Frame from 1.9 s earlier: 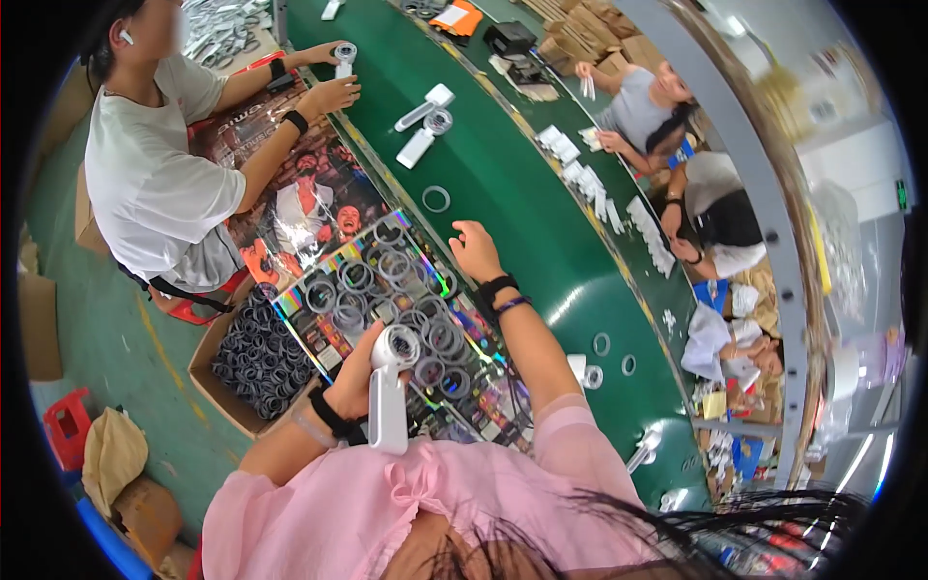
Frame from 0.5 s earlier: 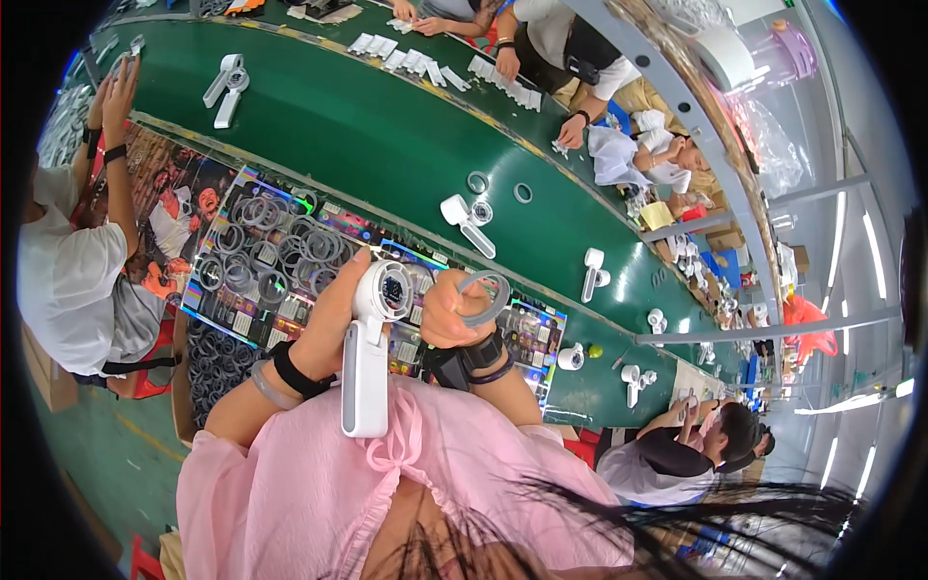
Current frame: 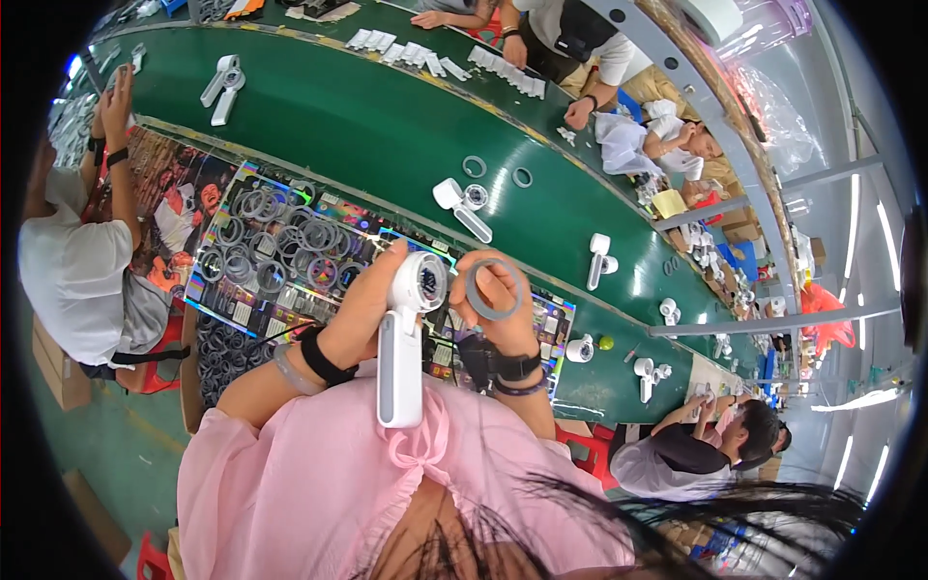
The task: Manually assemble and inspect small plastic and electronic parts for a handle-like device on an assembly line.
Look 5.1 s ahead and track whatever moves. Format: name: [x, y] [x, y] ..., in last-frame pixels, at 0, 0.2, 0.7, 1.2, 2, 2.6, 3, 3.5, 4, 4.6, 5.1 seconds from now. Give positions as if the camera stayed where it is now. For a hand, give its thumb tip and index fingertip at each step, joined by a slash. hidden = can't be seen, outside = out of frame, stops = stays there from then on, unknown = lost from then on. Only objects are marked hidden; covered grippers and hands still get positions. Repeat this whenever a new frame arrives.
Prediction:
white handheld fan body: [405, 336] [413, 329] [402, 332] [397, 331] [396, 337] [413, 343] [416, 348] [419, 347] [417, 354] [415, 341] [416, 340]
gray plastic ring: [494, 289] [479, 283] [427, 280] [425, 276] [426, 283] [452, 308] [450, 327] [444, 324] [446, 355] [436, 355] [444, 331]
left hand: [398, 241]/[423, 275] [402, 237]/[428, 270] [397, 241]/[427, 276] [394, 240]/[429, 272] [408, 285]/[429, 266] [442, 336]/[438, 247] [435, 345]/[437, 254] [426, 322]/[450, 251] [410, 338]/[453, 268] [388, 268]/[448, 261] [390, 266]/[446, 257]
right hand: [481, 269]/[461, 261] [481, 267]/[474, 252] [453, 269]/[448, 238] [446, 266]/[444, 235] [441, 267]/[419, 249] [480, 285]/[431, 259] [487, 304]/[447, 259] [469, 310]/[452, 263] [414, 379]/[464, 312] [415, 370]/[447, 333] [415, 364]/[458, 303]

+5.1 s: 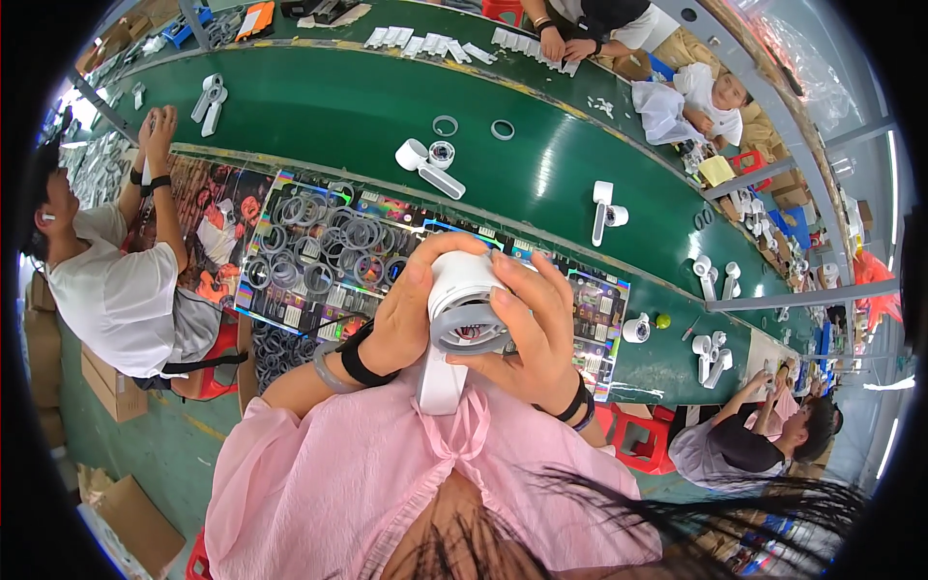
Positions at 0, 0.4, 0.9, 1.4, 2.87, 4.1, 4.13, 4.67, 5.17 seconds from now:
white handheld fan body: [450, 333] [447, 342] [439, 347] [443, 347] [470, 347] [480, 282] [481, 278] [488, 275] [496, 249]
gray plastic ring: [473, 325] [467, 317] [465, 320] [471, 312] [500, 316] [488, 273] [491, 277] [495, 283] [495, 271]
left hand: [415, 262]/[477, 246] [422, 243]/[477, 243] [414, 255]/[470, 248] [418, 258]/[474, 251] [506, 335]/[475, 237] [493, 295]/[465, 243] [493, 298]/[466, 243] [496, 304]/[474, 248] [491, 275]/[484, 229]
right hand: [453, 358]/[487, 294] [449, 350]/[483, 281] [443, 355]/[490, 279] [447, 351]/[494, 264] [511, 260]/[486, 271] [530, 222]/[475, 234] [533, 222]/[477, 234] [513, 238]/[490, 243] [517, 237]/[514, 220]

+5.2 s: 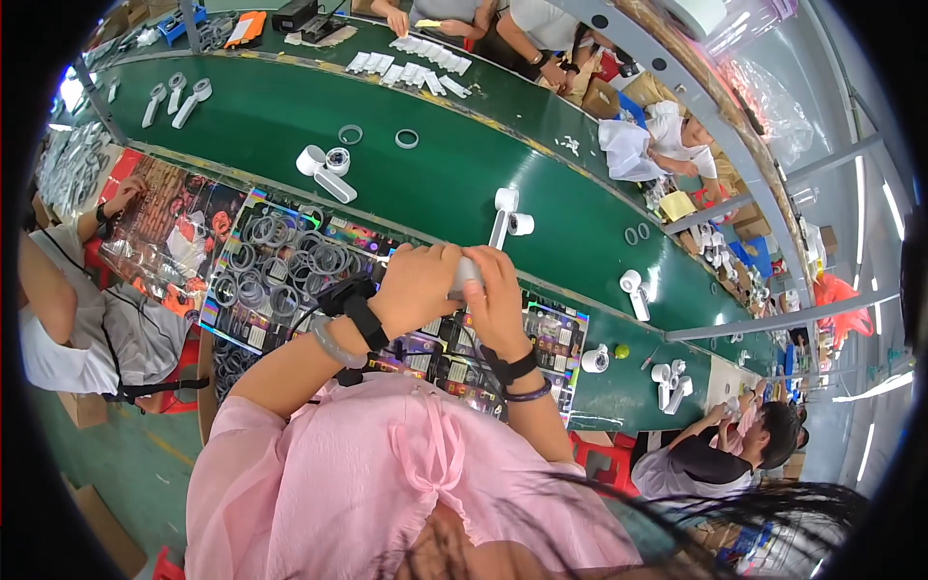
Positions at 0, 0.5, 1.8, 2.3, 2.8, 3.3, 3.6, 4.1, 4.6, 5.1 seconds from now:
white handheld fan body: [464, 278] [445, 260] [476, 242] [403, 185] [377, 205] [226, 197] [197, 225] [187, 228] stops
gray plastic ring: [465, 300] [463, 288] hidden [409, 235] [375, 243] [229, 213] [214, 216] [186, 221] stops
gray plastic ring: [349, 135] [349, 135] [349, 135] [349, 135] [349, 135] [349, 135] [349, 135] [300, 95] [317, 139] [341, 196]
gray plastic ring: [407, 139] [407, 139] [407, 139] [407, 139] [407, 139] [407, 139] [407, 139] [407, 139] [316, 70] [338, 188]
left hand: [458, 303]/[454, 259] [461, 305]/[439, 255] [490, 284]/[445, 201] [381, 215]/[422, 221] [365, 217]/[405, 229] [212, 218]/[214, 213] [195, 226]/[185, 233] [316, 138]/[316, 130] [357, 135]/[357, 134] [347, 243]/[348, 234]
right hand: [485, 268]/[482, 251] [509, 267]/[464, 258] [507, 260]/[461, 212] [443, 228]/[430, 216] [414, 235]/[409, 232] [433, 274]/[424, 287] [422, 295]/[425, 299] [435, 309]/[439, 318] [460, 295]/[455, 319] [458, 224]/[479, 216]

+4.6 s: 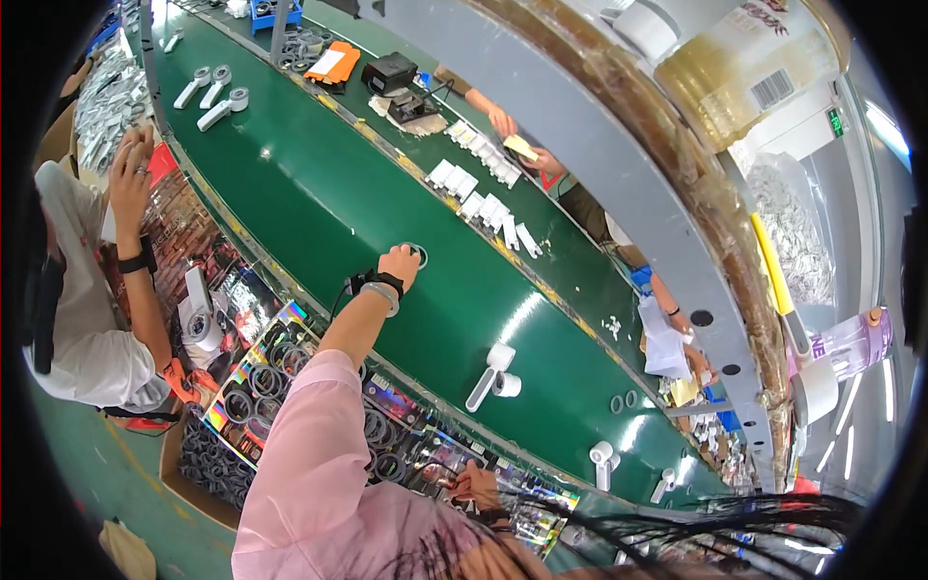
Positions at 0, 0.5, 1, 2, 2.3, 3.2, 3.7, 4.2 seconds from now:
gray plastic ring: [380, 304] [392, 393] hidden hidden hidden hidden hidden hidden
gray plastic ring: [415, 257] [387, 392] hidden hidden hidden hidden hidden hidden
white handheld fan body: [490, 376] [490, 376] [490, 376] [464, 540] [472, 562] [481, 546] [479, 536] [493, 416]
white cylindrical fan motor housing: [508, 384] [508, 384] [486, 383] [531, 566] [516, 559] [522, 524] [514, 515] [515, 401]
left hand: [408, 264]/[409, 261] [380, 407]/[383, 396] [453, 379]/[435, 361] [519, 521]/[520, 529] [533, 535]/[525, 546] [521, 517]/[513, 541] [511, 502]/[508, 526] [505, 431]/[497, 423]
right hand: [470, 462]/[459, 480] [488, 398]/[509, 392] [481, 391]/[493, 374] [553, 563]/[537, 534] [548, 547]/[528, 521] [520, 526]/[528, 510] [519, 520]/[523, 510] [566, 453]/[586, 447]

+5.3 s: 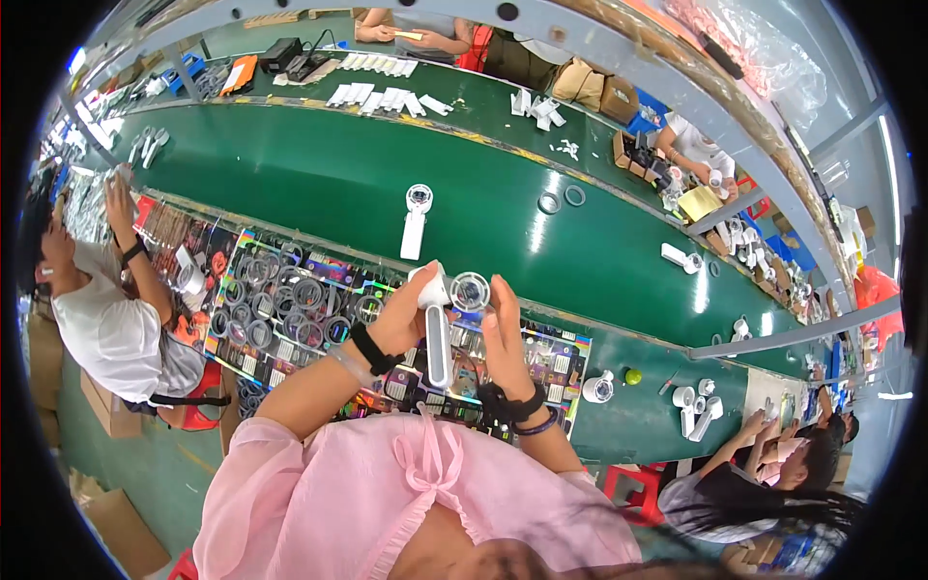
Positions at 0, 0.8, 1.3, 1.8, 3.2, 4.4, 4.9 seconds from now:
white handheld fan body: [436, 322] [419, 400] [414, 417] [418, 433] [425, 258] [374, 201] [374, 201]
white cylindrical fan motor housing: [470, 291] [435, 365] [423, 378] [420, 396] [428, 237] [379, 179] [379, 179]
gray plastic ring: [548, 203] [548, 203] [548, 203] [548, 203] [548, 203] [487, 215] [441, 265]
gray plastic ring: [574, 196] [574, 196] [574, 196] [574, 196] [574, 196] [498, 207] [443, 268]
left hand: [433, 262]/[450, 274] [403, 312]/[454, 345] [405, 331]/[450, 369] [410, 341]/[451, 386] [430, 261]/[431, 265] [402, 307]/[407, 307] [417, 336]/[422, 334]
right hand: [483, 320]/[496, 283] [475, 320]/[444, 315] [457, 328]/[429, 313] [435, 348]/[414, 347] [503, 280]/[501, 275] [490, 219]/[504, 212] [451, 255]/[457, 253]

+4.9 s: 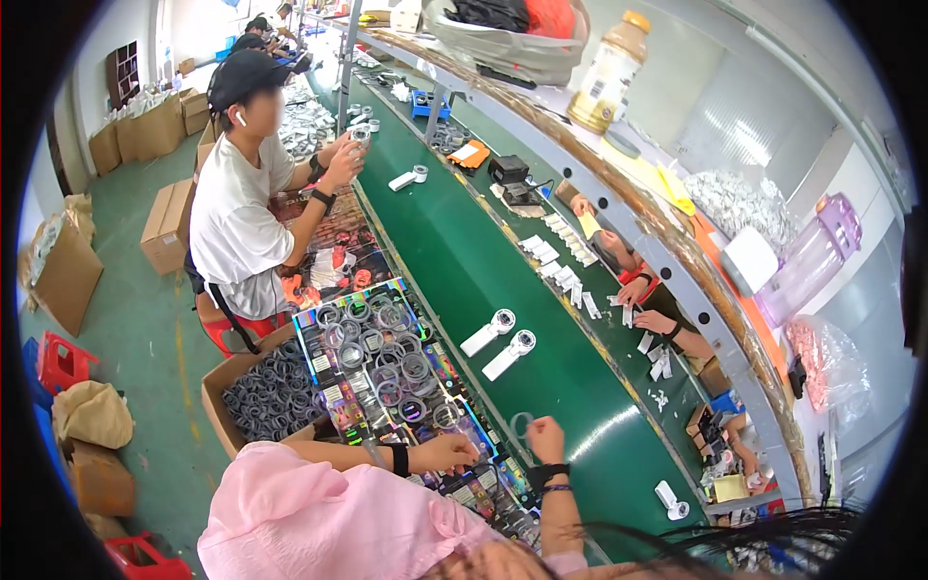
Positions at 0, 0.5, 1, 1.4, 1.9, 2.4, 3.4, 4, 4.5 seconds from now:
left hand: [472, 459]/[474, 461] [461, 481]/[466, 480] [464, 477]/[466, 479] [467, 479]/[468, 481] [467, 480]/[468, 479] [467, 481]/[468, 480] [458, 484]/[460, 481] [433, 493]/[436, 493] [434, 492]/[434, 491]

